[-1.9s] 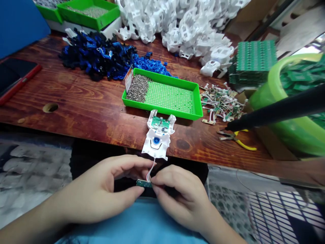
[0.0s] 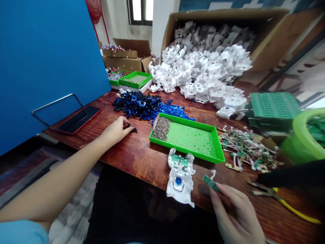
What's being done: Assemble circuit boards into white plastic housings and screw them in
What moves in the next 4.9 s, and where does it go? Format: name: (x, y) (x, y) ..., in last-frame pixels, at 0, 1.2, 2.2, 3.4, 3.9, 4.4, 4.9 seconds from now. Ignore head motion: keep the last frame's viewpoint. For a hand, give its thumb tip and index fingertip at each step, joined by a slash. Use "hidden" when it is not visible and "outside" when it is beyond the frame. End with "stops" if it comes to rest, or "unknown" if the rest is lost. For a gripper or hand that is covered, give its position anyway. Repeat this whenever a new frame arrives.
small green circuit board with wires: (210, 183) (189, 218) (184, 215) (180, 206) (180, 211) (194, 171) (182, 185)
black plastic bracket: (131, 128) (181, 220) (180, 222) (180, 219) (185, 221) (195, 179) (182, 193)
left hand: (133, 125)/(129, 123) (180, 222)/(192, 210) (178, 216)/(186, 204) (178, 208)/(177, 201) (180, 214)/(182, 208) (172, 198)/(165, 175) (182, 195)/(180, 181)
right hand: (211, 195)/(215, 184) (197, 230)/(195, 220) (192, 229)/(193, 224) (182, 230)/(188, 208) (184, 234)/(190, 215) (198, 188)/(200, 173) (187, 200)/(182, 181)

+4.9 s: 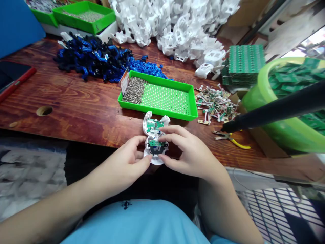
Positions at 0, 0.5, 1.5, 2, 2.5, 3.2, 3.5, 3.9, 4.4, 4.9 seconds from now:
small green circuit board with wires: (157, 144) (153, 164) (146, 170) (145, 172) (144, 174) (155, 156) (160, 146) (162, 144) (161, 142) (160, 143)
black plastic bracket: (157, 150) (158, 173) (152, 175) hidden hidden (160, 165) (167, 152) (166, 148) (161, 147) (165, 147)
white hinged plastic housing with main board: (155, 138) (153, 155) (150, 160) (151, 162) (152, 164) (156, 149) (161, 142) stops
black electric screwdriver: (284, 110) (284, 110) (284, 110) (284, 110) (284, 110) outside outside (273, 33) (264, 39) (245, 82)
left hand: (156, 152)/(155, 141) (158, 166)/(154, 150) (154, 170)/(154, 155) (150, 174)/(154, 163) (150, 175)/(155, 166) (166, 158)/(167, 154) (173, 146)/(171, 138) (175, 144)/(170, 137) (172, 145)/(170, 136) (169, 143)/(169, 135)
right hand: (162, 155)/(157, 140) (161, 176)/(153, 161) (159, 171)/(166, 152) (153, 173)/(150, 167) (152, 174)/(151, 164) (252, 99)/(287, 81) (269, 72)/(306, 54) (227, 55)/(230, 56) (220, 60)/(224, 61) unknown

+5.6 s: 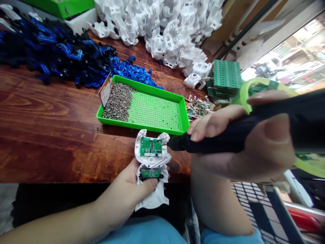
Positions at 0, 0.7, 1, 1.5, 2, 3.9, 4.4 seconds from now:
black electric screwdriver: hidden (244, 133) hidden (286, 129) (272, 71) hidden (292, 150)
left hand: (162, 176)/(161, 160) (163, 177)/(160, 158) (164, 177)/(161, 155) (163, 178)/(161, 159) (161, 176)/(159, 157) (162, 176)/(161, 152) (158, 175)/(159, 158)

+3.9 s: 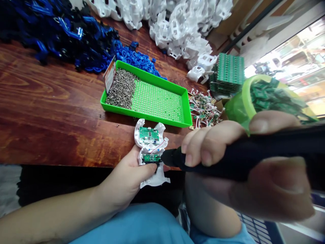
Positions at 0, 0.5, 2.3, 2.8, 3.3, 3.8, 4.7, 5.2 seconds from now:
black electric screwdriver: hidden (299, 134) hidden hidden (305, 62) (279, 67) hidden hidden
left hand: (165, 162)/(164, 141) (162, 161)/(162, 147) (164, 166)/(162, 144) (163, 166)/(162, 146) (163, 161)/(162, 144) (159, 158)/(161, 144) (164, 165)/(163, 146) (164, 167)/(163, 146)

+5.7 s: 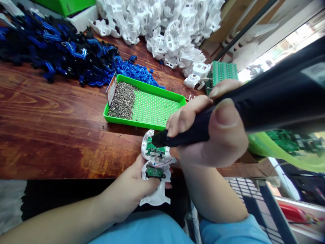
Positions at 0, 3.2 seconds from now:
black plastic bracket: (160, 177) (153, 174)

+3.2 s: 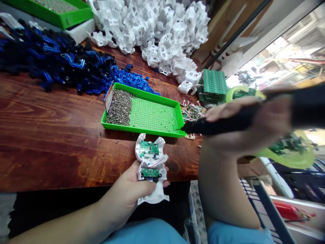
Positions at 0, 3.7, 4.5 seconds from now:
small green circuit board with wires: (150, 173) (164, 237) outside
black plastic bracket: (151, 179) outside outside
white hinged plastic housing with main board: (151, 165) (166, 222) (163, 231)
left hand: (162, 184)/(162, 163) outside/(163, 189) (173, 238)/(159, 181)

